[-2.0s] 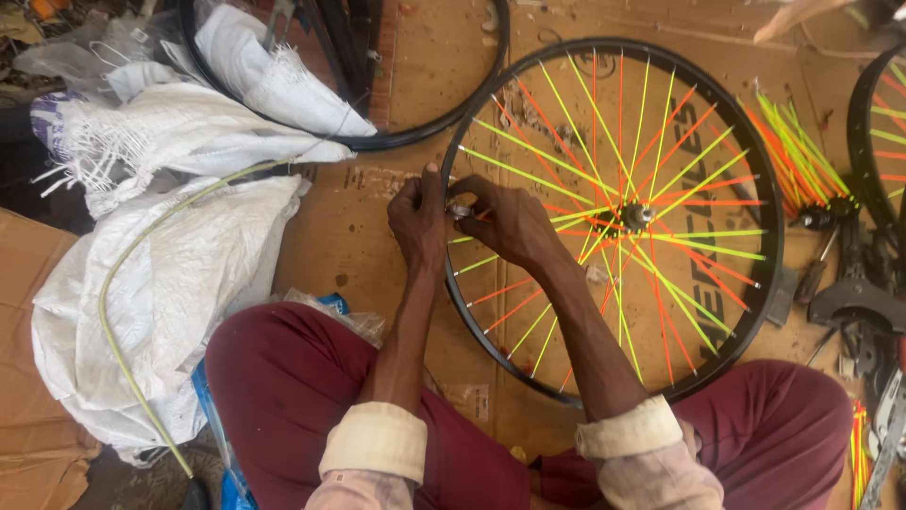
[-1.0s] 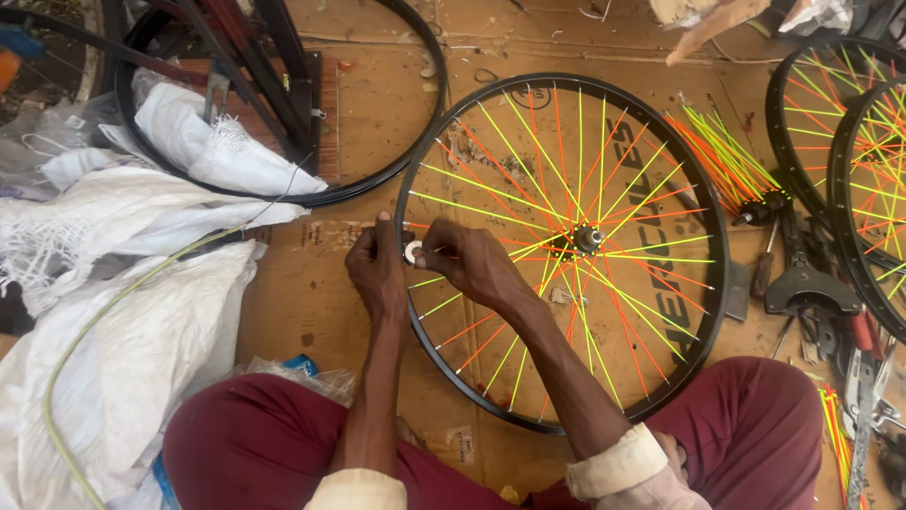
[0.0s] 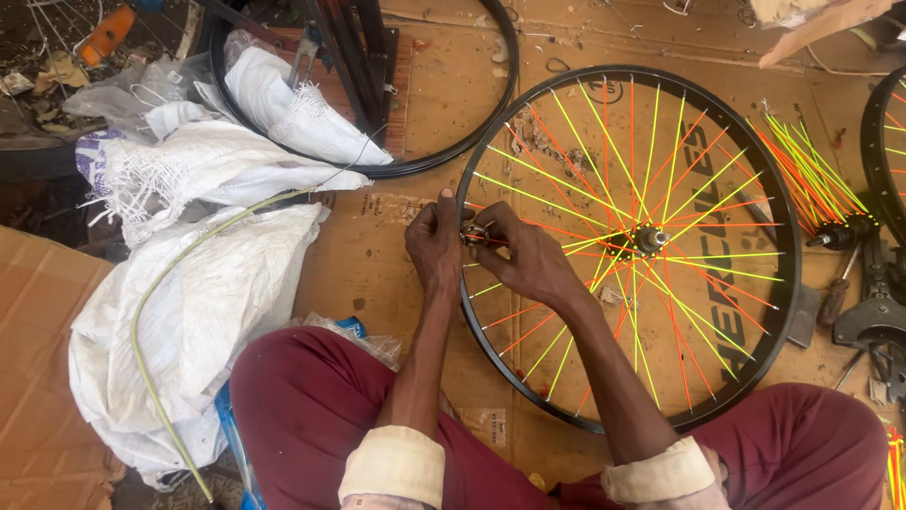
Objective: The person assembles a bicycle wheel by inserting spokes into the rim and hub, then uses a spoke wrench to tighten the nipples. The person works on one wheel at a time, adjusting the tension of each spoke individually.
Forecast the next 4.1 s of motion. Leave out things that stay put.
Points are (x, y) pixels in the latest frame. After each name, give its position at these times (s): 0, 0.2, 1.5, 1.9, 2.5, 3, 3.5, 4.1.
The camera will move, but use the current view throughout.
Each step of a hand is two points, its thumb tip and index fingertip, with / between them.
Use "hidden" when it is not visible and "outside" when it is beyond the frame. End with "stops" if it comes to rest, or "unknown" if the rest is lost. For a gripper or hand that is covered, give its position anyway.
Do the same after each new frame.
round metal spoke wrench: (473, 234) (472, 236) (479, 264) (471, 245) (475, 216) (478, 216) (481, 213) (484, 212)
right hand: (474, 250)/(482, 230) (468, 243)/(482, 234) (492, 276)/(482, 247) (483, 254)/(481, 233) (476, 220)/(491, 210) (478, 224)/(495, 212) (485, 214)/(500, 202) (475, 220)/(491, 205)

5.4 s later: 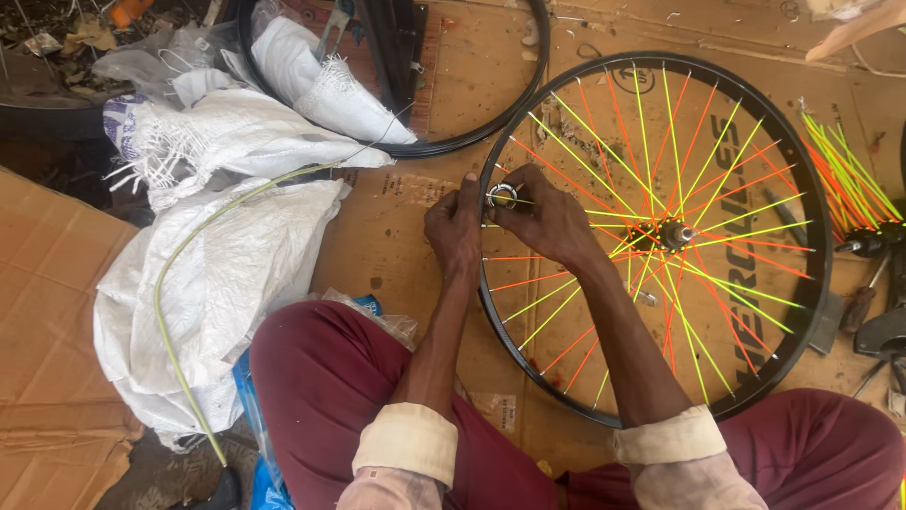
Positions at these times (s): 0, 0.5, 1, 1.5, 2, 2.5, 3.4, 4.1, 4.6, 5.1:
round metal spoke wrench: (501, 197) (515, 215) (499, 227) (497, 228) (494, 224) (494, 224) (493, 225) (493, 216) (511, 254) (498, 215)
left hand: (469, 172)/(473, 216) (470, 172)/(483, 211) (470, 170)/(488, 207) (471, 171)/(487, 209) (470, 172)/(488, 204) (471, 171)/(488, 204) (473, 172)/(490, 208) (472, 170)/(491, 206) (473, 168)/(488, 203) (473, 163)/(488, 177)
right hand: (492, 215)/(511, 195) (513, 231)/(517, 197) (498, 238)/(507, 221) (491, 242)/(500, 223) (493, 242)/(499, 224) (492, 241)/(496, 219) (496, 234)/(502, 223) (493, 222)/(496, 214) (510, 270)/(504, 238) (494, 219)/(504, 205)

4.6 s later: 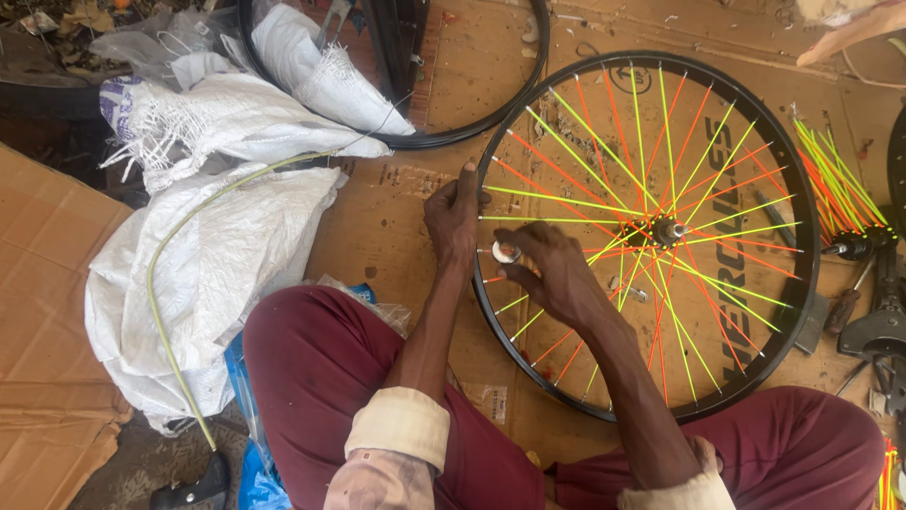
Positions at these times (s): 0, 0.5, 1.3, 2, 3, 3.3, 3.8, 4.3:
round metal spoke wrench: (505, 251) (494, 212) (496, 191) (496, 192) (499, 193) (503, 198) (496, 191) (493, 195)
left hand: (470, 165)/(484, 200) (471, 160)/(485, 174) (474, 170)/(481, 186) stops
right hand: (504, 266)/(500, 235) (490, 216)/(500, 202) (489, 203)/(514, 182) (491, 200)/(512, 190) (500, 173)/(509, 185) (507, 180)/(513, 187) (488, 206)/(501, 196) (499, 179)/(508, 189)

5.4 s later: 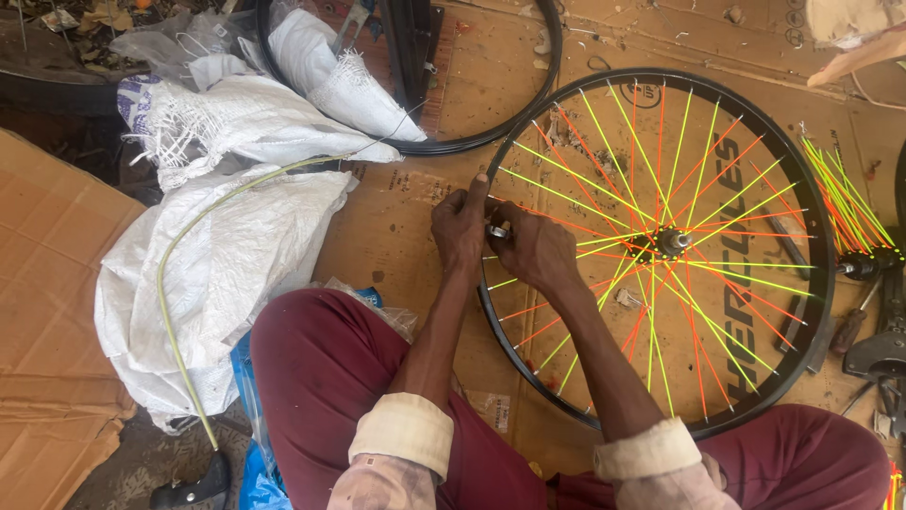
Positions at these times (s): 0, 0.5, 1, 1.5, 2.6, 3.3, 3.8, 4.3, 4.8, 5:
round metal spoke wrench: (498, 231) (497, 232) (497, 232) (496, 226) (498, 254) (501, 204) stops
right hand: (493, 236)/(497, 216) (493, 241)/(496, 223) (486, 241)/(498, 221) (488, 244)/(498, 213) (501, 276)/(497, 245) (498, 207)/(513, 193) (493, 215)/(512, 200) (496, 215)/(518, 200) (494, 216)/(518, 201) (492, 225)/(508, 211)

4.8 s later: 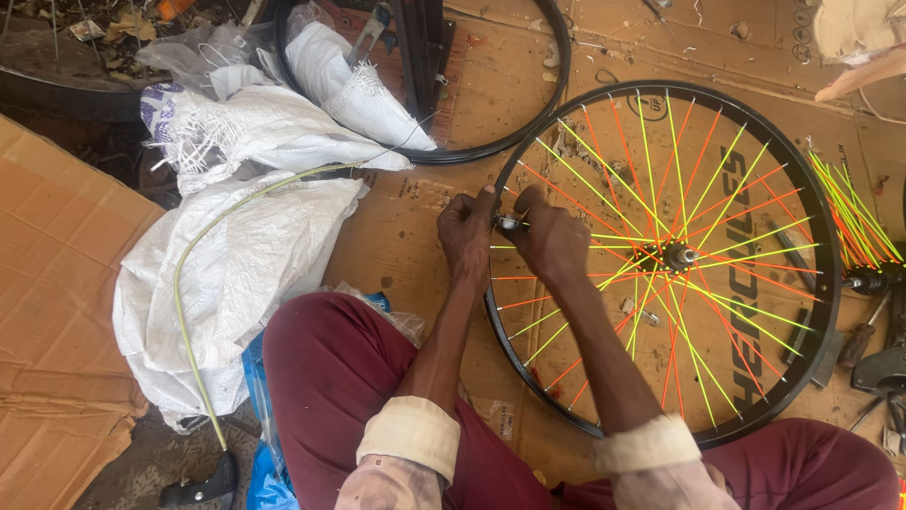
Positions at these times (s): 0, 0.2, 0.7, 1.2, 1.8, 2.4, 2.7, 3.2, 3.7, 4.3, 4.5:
round metal spoke wrench: (507, 222) (507, 221) (507, 221) (505, 225) (519, 221) (519, 214) (517, 257) (504, 221) stops
left hand: (489, 188)/(492, 214) (488, 190)/(489, 218) (487, 189)/(488, 219) (488, 190)/(491, 216) (487, 190)/(487, 219) (486, 187)/(480, 222) (487, 188)/(488, 216) (489, 188)/(496, 190) (486, 183)/(488, 204) stops
right hand: (501, 225)/(525, 211) (499, 234)/(515, 221) (501, 237)/(515, 218) (504, 227)/(517, 218) (508, 230)/(519, 219) (510, 231)/(523, 210) (513, 262)/(513, 234) (495, 229)/(509, 215) (497, 227)/(507, 212) (506, 227)/(518, 216) (504, 223)/(516, 214)

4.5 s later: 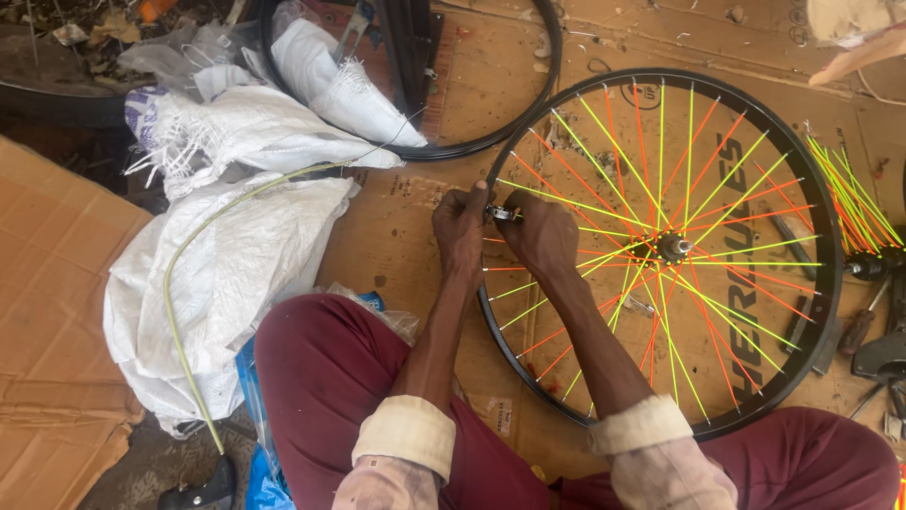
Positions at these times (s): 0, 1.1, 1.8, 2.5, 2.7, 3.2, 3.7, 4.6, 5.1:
round metal spoke wrench: (501, 213) (501, 212) (496, 245) stops
right hand: (499, 217)/(511, 208) (497, 223)/(508, 210) (502, 254)/(497, 230) (495, 247)/(514, 232) (494, 258)/(504, 239) (495, 252)/(504, 231) (495, 248)/(510, 228) stops

